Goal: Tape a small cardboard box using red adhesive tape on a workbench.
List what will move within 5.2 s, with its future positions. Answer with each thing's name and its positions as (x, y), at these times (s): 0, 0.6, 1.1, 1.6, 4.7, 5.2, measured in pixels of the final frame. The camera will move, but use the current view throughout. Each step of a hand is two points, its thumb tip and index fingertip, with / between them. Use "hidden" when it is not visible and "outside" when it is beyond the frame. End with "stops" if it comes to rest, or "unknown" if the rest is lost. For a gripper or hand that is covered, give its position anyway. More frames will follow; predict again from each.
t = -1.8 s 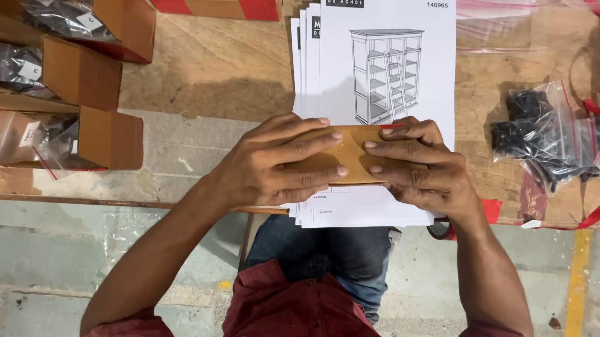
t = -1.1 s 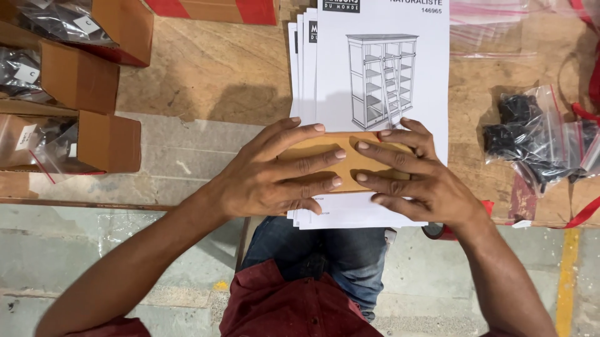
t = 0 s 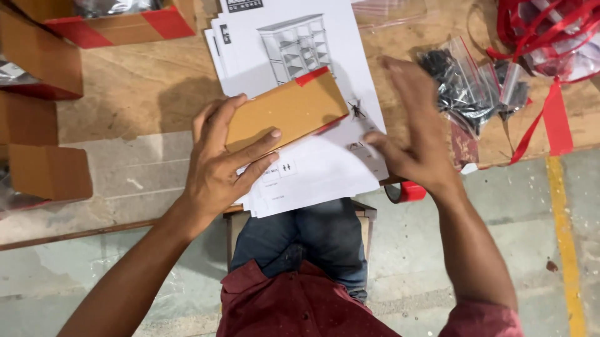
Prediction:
red tape roll: (405, 192) (405, 192) (410, 187) (410, 202) (439, 217) (423, 195)
left hand: (275, 160)/(280, 135) (297, 154)/(282, 132) (320, 166)/(309, 143) (358, 196)/(350, 176) unknown
right hand: (361, 139)/(387, 70) (447, 187)/(460, 176) (431, 177)/(445, 169) (435, 177)/(426, 177) (460, 200)/(461, 196) (440, 175)/(442, 171)

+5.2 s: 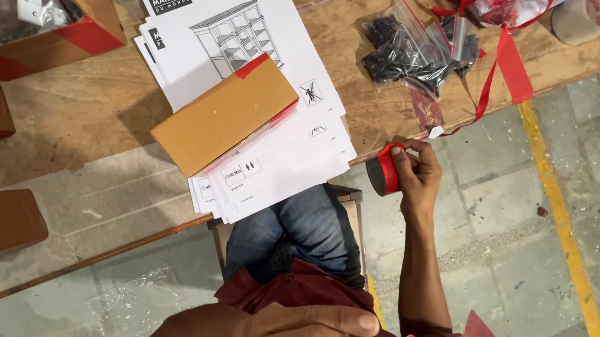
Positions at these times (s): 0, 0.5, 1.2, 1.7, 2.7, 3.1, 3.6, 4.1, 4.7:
small closed cardboard box: (227, 116) (227, 116) (227, 116) (227, 116) (227, 116) (221, 97) stops
short piece of red tape: hidden (363, 321) (278, 269) (295, 246) (366, 140) (322, 121) (289, 111) stops
red ribbon length: hidden hidden hidden (214, 207) (210, 133) (190, 73) (196, 85) stops
right hand: (397, 149)/(399, 145) (394, 148)/(413, 137) (275, 279)/(272, 269) (294, 259)/(298, 255) (363, 150)/(373, 137) (323, 130)/(325, 117) (294, 112)/(295, 104) (288, 112)/(291, 101) (283, 110)/(294, 98)

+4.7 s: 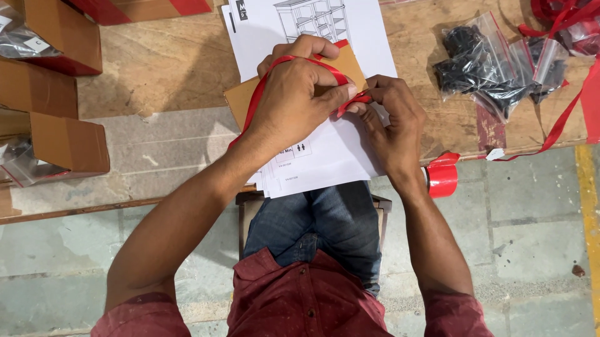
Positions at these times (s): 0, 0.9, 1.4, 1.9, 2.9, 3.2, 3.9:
red ribbon length: (269, 68) (277, 81) (275, 79) (272, 75) (279, 126) (295, 137) (295, 137)
left hand: (355, 94)/(331, 108) (348, 117)/(337, 71) (337, 120)/(337, 66) (344, 114)/(331, 60) (344, 141)/(318, 79) (333, 245)/(344, 222) (264, 205)/(261, 197)
right hand: (350, 106)/(365, 96) (349, 106)/(369, 97) (345, 104)/(371, 88) (350, 104)/(360, 95) (363, 86)/(364, 86) (422, 132)/(426, 124) (527, 219)/(535, 215)

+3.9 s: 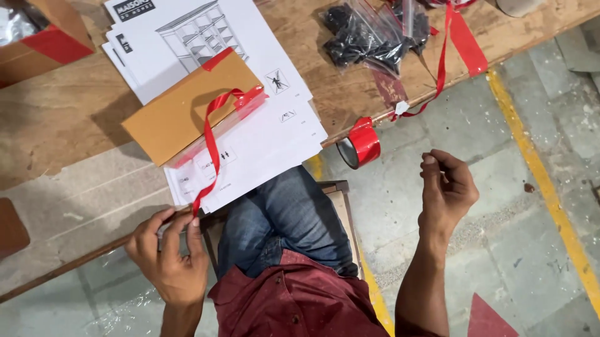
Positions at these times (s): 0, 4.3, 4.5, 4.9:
left hand: (194, 221)/(186, 214) (89, 268)/(80, 249) (83, 272)/(72, 255) (93, 270)/(73, 255)
right hand: (428, 158)/(434, 153) (231, 217)/(232, 215) (229, 217)/(231, 216) (223, 219)/(223, 217)

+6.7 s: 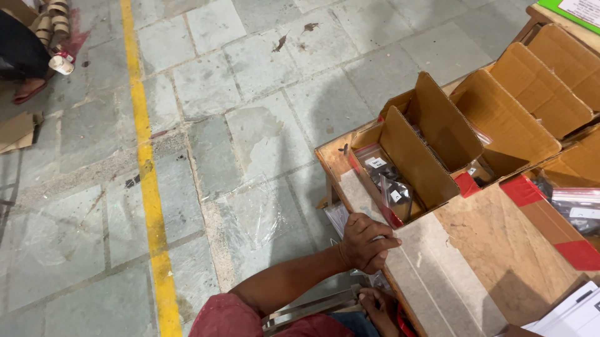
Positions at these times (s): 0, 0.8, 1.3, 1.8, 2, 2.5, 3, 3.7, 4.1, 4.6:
right hand: (360, 293)/(359, 292) (361, 294)/(360, 292) (364, 297)/(362, 294) (362, 307)/(362, 303) (359, 312)/(359, 307) (367, 300)/(366, 294) (363, 300)/(364, 294) (358, 301)/(360, 295) (377, 305)/(378, 298) (418, 323)/(416, 308)

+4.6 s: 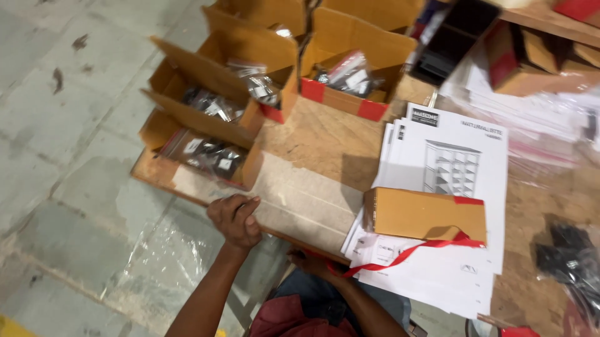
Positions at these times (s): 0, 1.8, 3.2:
left hand: (252, 215)/(258, 199) (263, 205)/(266, 191) (259, 216)/(266, 199)

